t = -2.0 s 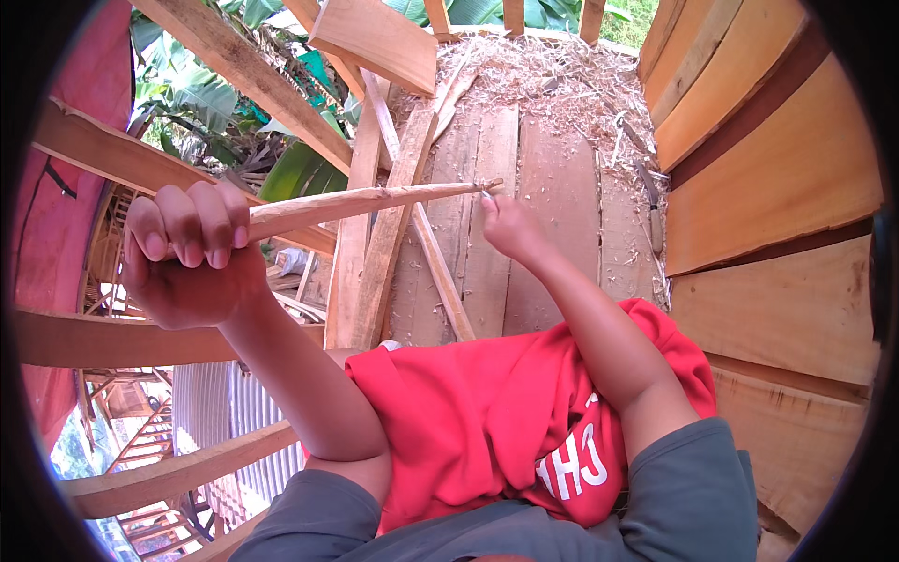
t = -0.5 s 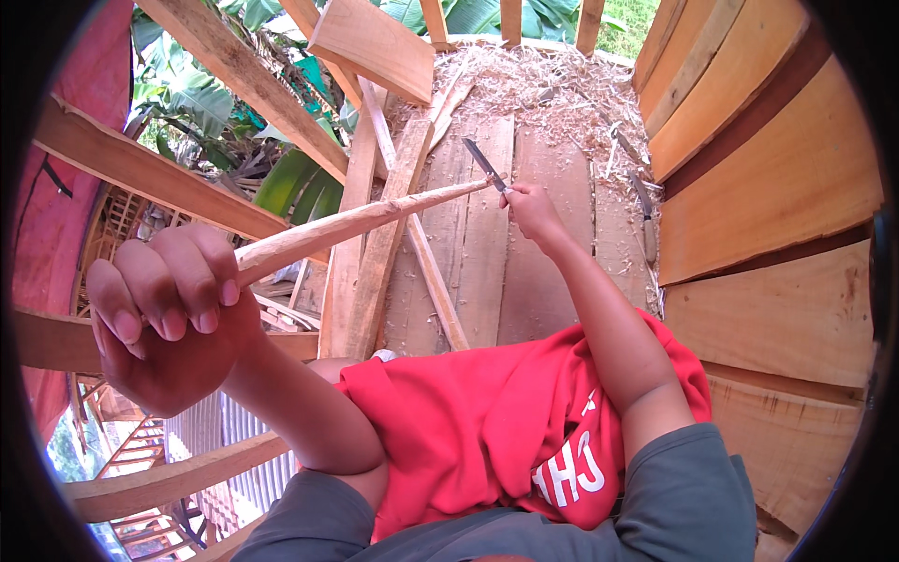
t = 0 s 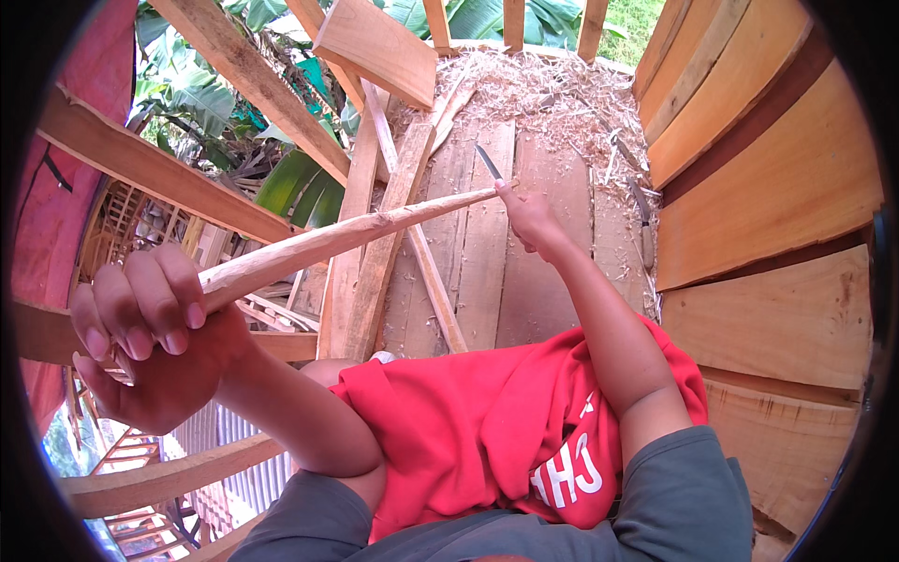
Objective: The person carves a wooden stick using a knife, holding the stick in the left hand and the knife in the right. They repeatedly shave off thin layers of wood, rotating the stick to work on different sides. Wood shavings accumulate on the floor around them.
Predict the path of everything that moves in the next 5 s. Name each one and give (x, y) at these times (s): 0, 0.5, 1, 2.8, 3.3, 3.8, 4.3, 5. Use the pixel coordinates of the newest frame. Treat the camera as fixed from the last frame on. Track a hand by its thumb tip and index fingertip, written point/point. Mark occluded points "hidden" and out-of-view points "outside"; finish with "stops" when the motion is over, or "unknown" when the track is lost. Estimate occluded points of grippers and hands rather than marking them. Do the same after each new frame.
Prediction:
carved wooden stick: (337, 236) (309, 199) (289, 226) (307, 223) (312, 226) (307, 231) (300, 235) (298, 227)
knife with dark handle: (497, 177) (494, 185) (635, 120) (511, 175) (498, 198) (501, 204) (511, 195) (499, 202)
left hand: (93, 374)/(108, 356) (96, 373)/(120, 353) (97, 361)/(120, 348) (88, 303)/(108, 275) (114, 253)/(150, 224) (114, 262)/(152, 231) (113, 256)/(151, 241) (118, 246)/(149, 223)
right hand: (501, 184)/(519, 222) (495, 172)/(519, 212) (620, 121)/(632, 122) (519, 180)/(513, 205) (502, 204)/(502, 230) (498, 204)/(514, 231) (509, 196)/(516, 218) (493, 208)/(501, 233)

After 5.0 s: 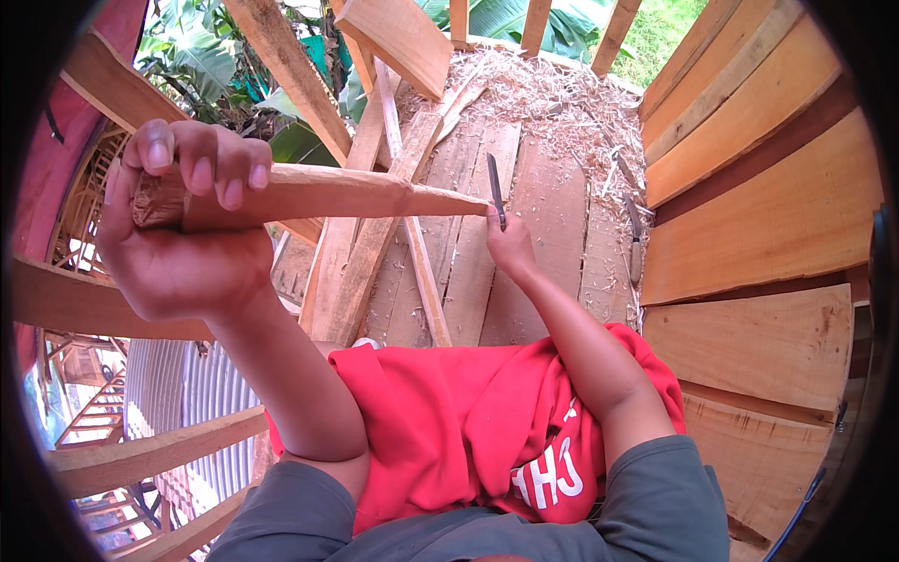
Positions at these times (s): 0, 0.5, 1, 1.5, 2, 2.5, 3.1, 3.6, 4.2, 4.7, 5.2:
carved wooden stick: (330, 192) (339, 192) (337, 193) (335, 194) (328, 189) (318, 199) (390, 382) (631, 151) (513, 182) (499, 187) (334, 218)
knife with dark handle: (499, 201) (496, 196) (511, 190) (582, 170) (484, 190) (484, 173) (504, 197) (671, 162) (546, 134) (538, 173) (474, 223)
left hand: (115, 186)/(158, 163) (116, 182)/(160, 164) (118, 178)/(159, 171) (113, 188)/(159, 168) (117, 184)/(161, 159) (138, 165)/(186, 149) (158, 367)/(302, 311) (584, 384)/(588, 375) (512, 182)/(523, 96) (555, 216)/(538, 185) (179, 207)/(341, 152)
right hand: (493, 206)/(496, 231) (496, 203)/(501, 235) (512, 184)/(519, 215) (567, 178)/(565, 188) (491, 205)/(497, 221) (486, 206)/(494, 208) (509, 206)/(505, 240) (640, 161)/(643, 167) (523, 197)/(529, 186) (525, 197)/(523, 193) (484, 225)/(485, 254)

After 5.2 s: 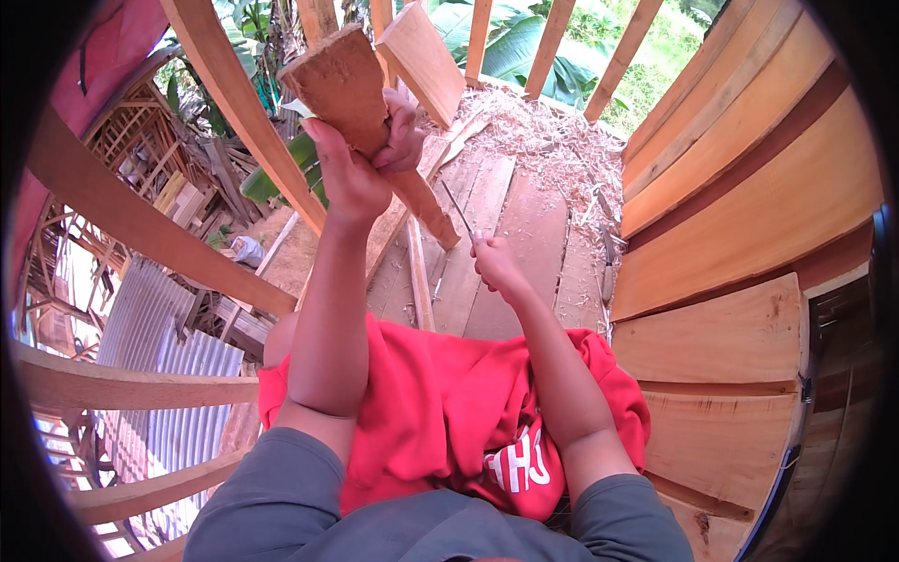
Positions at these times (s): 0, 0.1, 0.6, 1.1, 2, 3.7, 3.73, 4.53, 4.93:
carved wooden stick: (393, 169) (397, 166) (423, 159) (434, 160) (432, 156) (446, 170) (448, 167) (426, 170) (436, 165)
knife with dark handle: (469, 230) (465, 205) (454, 215) (456, 215) (451, 207) (462, 218) (462, 216) (467, 197) (461, 221)
left hand: (292, 125)/(400, 131) (286, 121)/(391, 127) (296, 113)/(406, 124) (300, 116)/(406, 124) (308, 114)/(413, 119) (298, 128)/(419, 132) (304, 128)/(420, 132) (278, 119)/(386, 122) (286, 114)/(392, 121)
right hand: (478, 233)/(476, 259) (472, 213)/(470, 241) (471, 220)/(465, 236) (469, 216)/(462, 240) (460, 217)/(456, 243) (473, 222)/(461, 253) (480, 215)/(469, 246) (476, 212)/(466, 242) (468, 224)/(457, 247)

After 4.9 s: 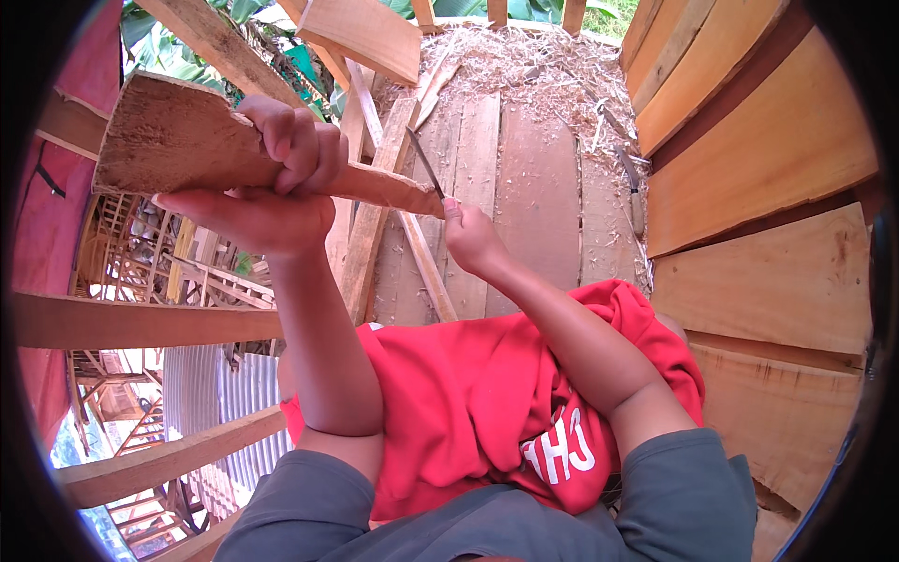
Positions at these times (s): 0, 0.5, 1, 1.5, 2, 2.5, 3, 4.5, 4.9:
carved wooden stick: (334, 176) (322, 180) (302, 179) (304, 177) (296, 184) (287, 183) (299, 173) (298, 171) (292, 177)
knife with dark handle: (438, 191) (438, 192) (442, 195) (443, 192) (473, 139) (427, 183) (442, 196) (442, 197) (444, 165)
left hand: (149, 221)/(261, 152) (152, 220)/(275, 143) (151, 212)/(276, 132) (152, 206)/(287, 122) (149, 210)/(269, 134) (147, 211)/(269, 135) (148, 199)/(282, 120) (146, 200)/(267, 123) (146, 209)/(256, 134)
right hand: (445, 194)/(444, 220) (443, 189)/(445, 217) (445, 197)/(450, 231) (447, 199)/(452, 228) (464, 171)/(458, 202) (439, 189)/(441, 219) (453, 195)/(455, 222) (446, 205)/(447, 224) (451, 188)/(445, 213)

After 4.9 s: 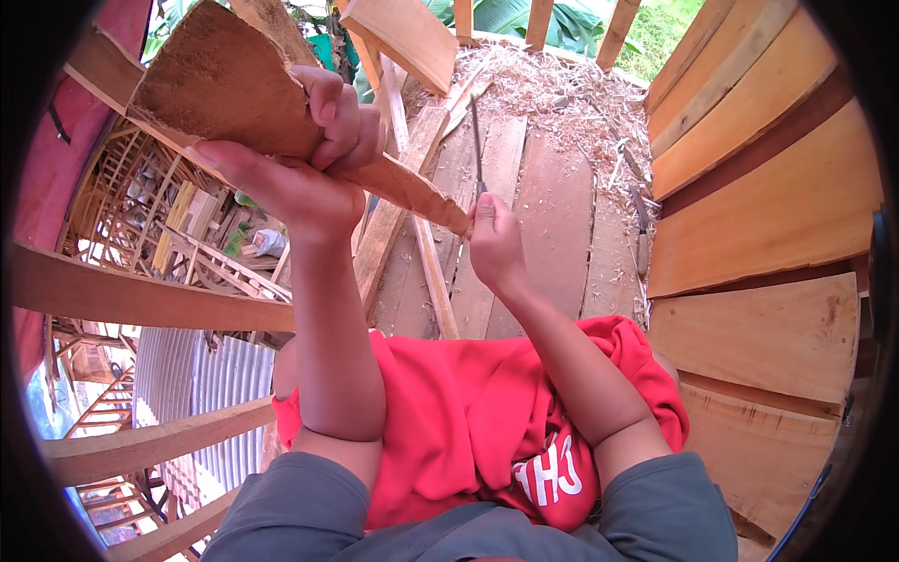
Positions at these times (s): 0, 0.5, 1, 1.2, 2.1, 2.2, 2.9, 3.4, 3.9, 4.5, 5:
carved wooden stick: (365, 166) (370, 164) (384, 162) (380, 168) (394, 159) (362, 168) (391, 159) (393, 160) (377, 170) (388, 162) (377, 169)
knife with dark handle: (480, 180) (464, 201) (470, 206) (479, 199) (472, 208) (468, 189) (471, 208) (475, 204) (482, 194) (470, 205) (478, 197)
left hand: (181, 161)/(326, 107) (179, 161)/(335, 106) (182, 156)/(343, 95) (182, 156)/(345, 102) (187, 155)/(349, 103) (179, 165)/(326, 109) (185, 154)/(345, 102) (184, 158)/(340, 106) stops
right hand: (484, 204)/(472, 228) (475, 211)/(469, 232) (474, 216)/(470, 235) (469, 218)/(462, 237) (474, 218)/(474, 231) (472, 209)/(469, 227) (473, 219)/(472, 234) stops

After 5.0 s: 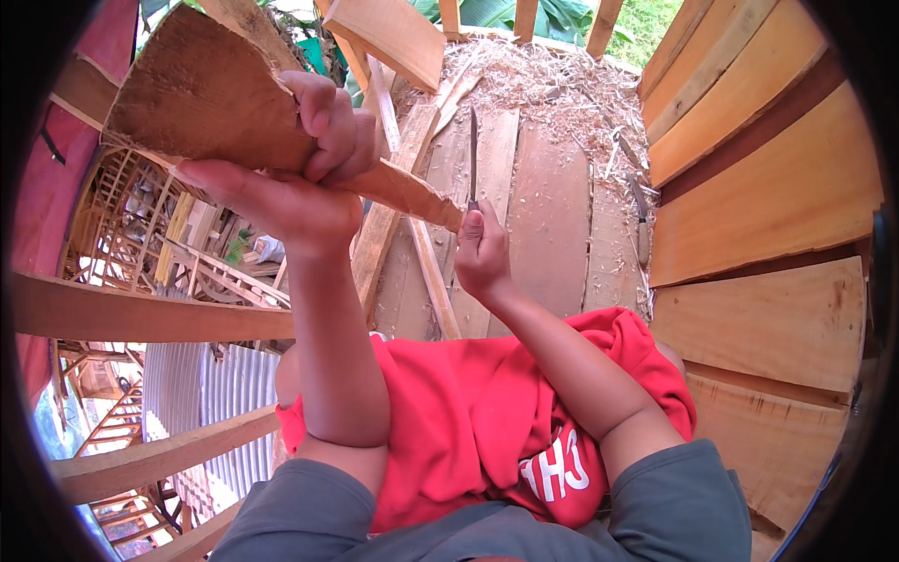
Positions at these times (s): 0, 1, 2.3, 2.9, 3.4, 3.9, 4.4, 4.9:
carved wooden stick: (358, 174) (348, 171) (347, 169) (330, 177) (334, 184) (338, 181) (349, 173) (351, 171)
knife with dark handle: (472, 194) (452, 197) (448, 198) (465, 176) (455, 176) (453, 195) (461, 203) (470, 203)
left hand: (162, 198)/(314, 120) (159, 177)/(305, 109) (160, 173)/(310, 105) (148, 197)/(252, 140) (149, 200)/(260, 157) (146, 205)/(271, 157) (151, 198)/(280, 146) (156, 186)/(289, 154)
right hand: (466, 216)/(464, 230) (461, 213)/(461, 224) (465, 214)/(467, 233) (468, 199)/(463, 225) (465, 200)/(464, 224) (473, 196)/(472, 220) (469, 203)/(473, 227) (471, 207)/(470, 229)

